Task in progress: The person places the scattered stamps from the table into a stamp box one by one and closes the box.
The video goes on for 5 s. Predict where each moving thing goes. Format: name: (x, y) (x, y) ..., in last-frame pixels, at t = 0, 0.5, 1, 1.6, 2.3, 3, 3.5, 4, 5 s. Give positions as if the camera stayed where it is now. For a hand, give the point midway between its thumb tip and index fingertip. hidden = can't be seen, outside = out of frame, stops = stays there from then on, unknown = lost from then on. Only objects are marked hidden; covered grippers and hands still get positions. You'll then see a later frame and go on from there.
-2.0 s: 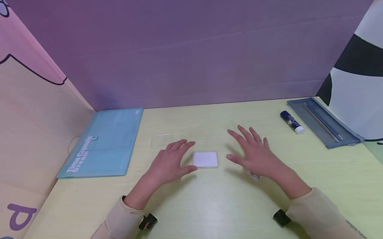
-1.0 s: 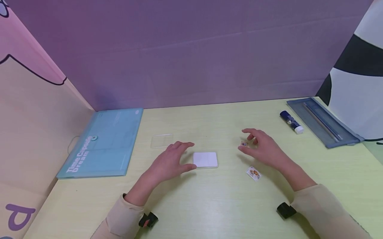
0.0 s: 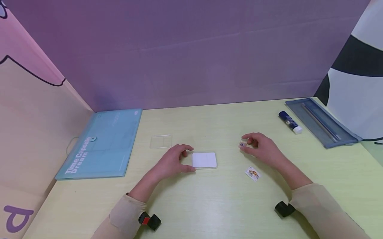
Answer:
small tan stamp: (242, 145) (242, 145) (242, 146) (241, 145) (241, 146) (241, 146) (239, 147) (234, 147) (225, 149)
right hand: (247, 143) (248, 144) (247, 145) (247, 145) (246, 145) (246, 145) (245, 144) (242, 144) (233, 145)

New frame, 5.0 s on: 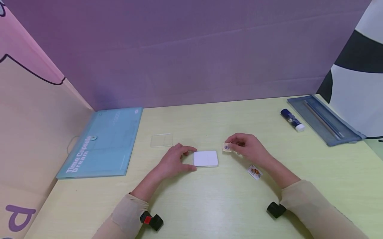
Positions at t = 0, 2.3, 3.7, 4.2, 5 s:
small tan stamp: (227, 147) (212, 154) stops
right hand: (234, 144) (219, 151) (220, 153) (220, 152) (228, 150)

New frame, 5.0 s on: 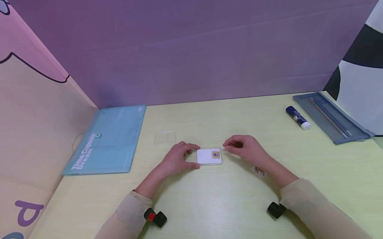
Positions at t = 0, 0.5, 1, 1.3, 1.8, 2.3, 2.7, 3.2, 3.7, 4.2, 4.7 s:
right hand: (231, 148) (239, 149) (246, 152) (250, 154) (257, 157) (262, 161) (264, 164) (264, 167) (263, 170) (259, 168) (259, 171)

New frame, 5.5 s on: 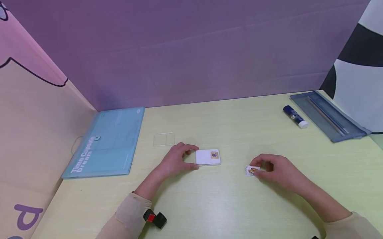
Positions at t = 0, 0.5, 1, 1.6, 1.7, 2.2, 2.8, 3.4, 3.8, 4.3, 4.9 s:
white stamp with orange picture: (252, 171) (251, 171) (251, 169) (245, 166) (244, 166) (237, 163) (232, 160) (228, 159) (224, 157) (220, 156) (215, 155)
right hand: (257, 168) (256, 166) (256, 165) (251, 162) (249, 161) (244, 159) (238, 156) (234, 154) (230, 153) (227, 152) (222, 150)

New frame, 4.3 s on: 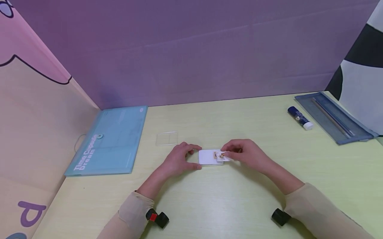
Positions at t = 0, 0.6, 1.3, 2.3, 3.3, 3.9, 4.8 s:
white stamp with orange picture: (223, 156) (218, 155) (213, 155) (209, 154) stops
right hand: (230, 152) (225, 151) (221, 150) (217, 150) (214, 151) (214, 151) (215, 148)

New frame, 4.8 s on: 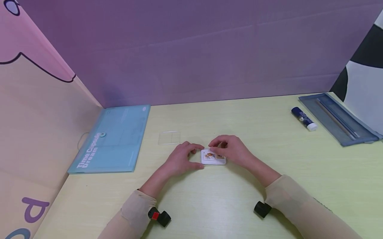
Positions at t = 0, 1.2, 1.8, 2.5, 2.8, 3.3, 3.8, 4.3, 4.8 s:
left hand: (211, 156) (192, 139) (179, 135) (171, 135) (171, 137) (172, 139) (172, 139) stops
right hand: (217, 148) (209, 141) (202, 140) (194, 137) (191, 137) (188, 137) (188, 138) stops

